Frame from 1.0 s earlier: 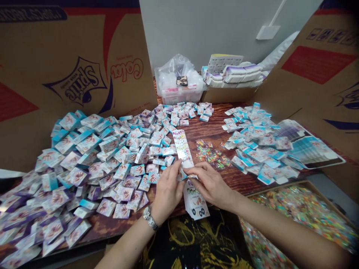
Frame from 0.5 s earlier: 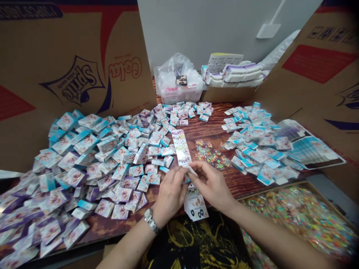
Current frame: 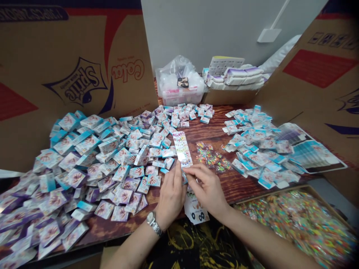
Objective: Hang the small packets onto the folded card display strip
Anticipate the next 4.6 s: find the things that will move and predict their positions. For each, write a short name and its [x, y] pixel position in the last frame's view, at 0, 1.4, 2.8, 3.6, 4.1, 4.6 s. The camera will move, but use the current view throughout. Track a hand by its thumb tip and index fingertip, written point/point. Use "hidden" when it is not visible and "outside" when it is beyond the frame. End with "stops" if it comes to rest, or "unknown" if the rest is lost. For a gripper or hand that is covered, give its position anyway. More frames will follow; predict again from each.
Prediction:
nail sticker strip: [186, 161] [190, 179] [192, 174] [192, 171] [211, 173] hidden
left hand: [182, 181]/[181, 161] [193, 191]/[197, 190] unknown
right hand: [190, 175]/[182, 170] [190, 170]/[184, 164] [204, 173]/[194, 170] [198, 180]/[191, 179] [211, 178]/[207, 177] [235, 147]/[235, 149]

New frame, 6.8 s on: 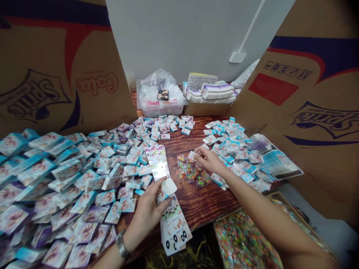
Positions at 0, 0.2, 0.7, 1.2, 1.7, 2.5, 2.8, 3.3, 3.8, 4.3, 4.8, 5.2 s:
small blue and white carton: [165, 191] [162, 193] [166, 196] [162, 194] [162, 195] [160, 194] [161, 198] [162, 195] [161, 192] [160, 192] [152, 197] hidden
small white sachet: [192, 155] [199, 150] [200, 162] [197, 158] [170, 185] hidden hidden hidden hidden hidden hidden hidden
left hand: [168, 197]/[166, 179] [166, 198]/[162, 180] [169, 202]/[165, 185] [166, 200]/[162, 182] [167, 202]/[162, 186] [157, 203]/[160, 184] [163, 204]/[162, 184] [159, 203]/[164, 187] [160, 200]/[156, 180] [157, 199]/[151, 180] [152, 199]/[146, 176] [110, 146]/[93, 120]
right hand: [197, 155]/[195, 154] [203, 154]/[200, 154] [202, 162]/[197, 162] [199, 160]/[197, 158] [174, 195]/[170, 196] [167, 197]/[162, 196] [169, 195]/[162, 194] [166, 192]/[163, 189] [167, 192]/[160, 190] [166, 198]/[161, 190] [159, 205]/[151, 189] [164, 178]/[156, 162]

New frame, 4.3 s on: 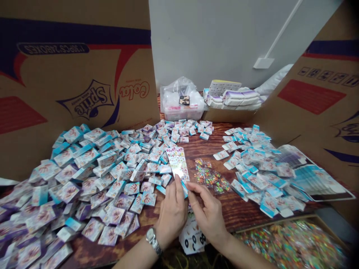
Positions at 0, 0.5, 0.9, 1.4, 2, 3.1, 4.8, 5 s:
small blue and white carton: [185, 190] [177, 193] hidden hidden hidden hidden hidden hidden
nail sticker strip: hidden hidden [184, 195] [185, 194] [181, 194] [187, 188] hidden hidden
small white sachet: hidden hidden hidden hidden hidden hidden [199, 164] [209, 161]
left hand: [180, 197]/[178, 177] [175, 195]/[173, 173] [144, 142]/[135, 120] [189, 222]/[193, 208] [176, 177]/[185, 181] [184, 192]/[188, 187] unknown
right hand: [191, 196]/[186, 187] [184, 201]/[178, 185] [186, 178]/[179, 162] [185, 186]/[179, 179] [201, 235]/[184, 232] [191, 203]/[182, 199] [203, 164]/[200, 168] [209, 158]/[208, 160]

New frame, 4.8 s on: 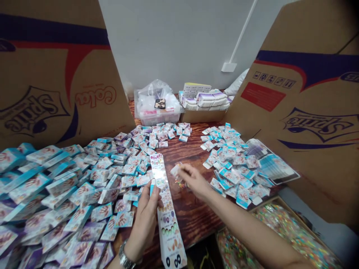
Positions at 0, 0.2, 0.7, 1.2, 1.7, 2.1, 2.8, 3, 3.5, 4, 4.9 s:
small white sachet: [176, 170] [188, 164] [189, 162] hidden hidden hidden hidden hidden hidden hidden hidden
right hand: [178, 171]/[178, 175] [188, 161]/[188, 162] [188, 161]/[189, 160] [167, 193]/[162, 194] [160, 209]/[151, 214] [157, 204]/[154, 194] [158, 205]/[156, 201] [158, 210]/[151, 206] [159, 206]/[158, 198] [159, 206]/[154, 204] [162, 200]/[154, 178]

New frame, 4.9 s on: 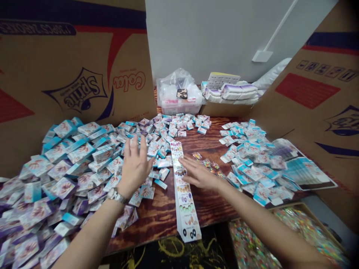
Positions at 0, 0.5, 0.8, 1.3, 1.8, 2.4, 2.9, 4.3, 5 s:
nail sticker strip: [184, 192] [184, 192] [184, 193] [180, 190] [176, 191] [178, 190] [180, 188] hidden hidden
small white sachet: hidden hidden hidden hidden hidden hidden hidden [215, 154] [198, 151]
left hand: [156, 159]/[148, 139] [175, 193]/[176, 177] [178, 194]/[179, 182] [171, 184]/[186, 207] [170, 178]/[187, 186] [189, 203]/[191, 198] [179, 188]/[184, 183] [189, 189]/[189, 183] [181, 169]/[174, 160]
right hand: [183, 181]/[177, 162] [182, 183]/[175, 174] [182, 181]/[177, 179] [198, 199]/[186, 200] [201, 227]/[183, 227] [188, 180]/[181, 176] [185, 202]/[177, 199] [215, 154]/[214, 151] [197, 154]/[197, 157]

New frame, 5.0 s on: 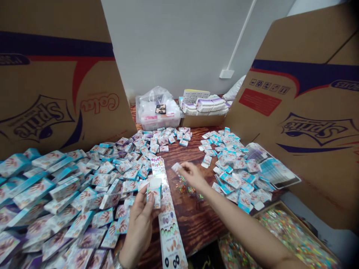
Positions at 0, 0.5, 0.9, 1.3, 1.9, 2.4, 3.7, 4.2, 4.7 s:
small blue and white carton: [154, 194] [157, 204] [146, 212] [146, 213] [146, 214] [150, 211] [154, 213] [151, 212] [150, 211]
clear packet of colorful beads: hidden hidden [181, 175] [151, 201] [149, 207] [154, 212] hidden hidden hidden
left hand: [157, 194]/[151, 183] [154, 209]/[153, 195] [157, 216]/[150, 200] [152, 216]/[149, 197] [143, 222]/[147, 197] [142, 222]/[147, 197] [149, 225]/[155, 206] [149, 222]/[147, 197] [149, 221]/[139, 198]
right hand: [176, 171]/[177, 174] [182, 169]/[184, 167] [176, 168]/[179, 167] [163, 202]/[154, 202] [157, 213]/[147, 215] [162, 208]/[150, 210] [155, 211]/[155, 196] [155, 209]/[150, 207] [154, 223]/[146, 204]

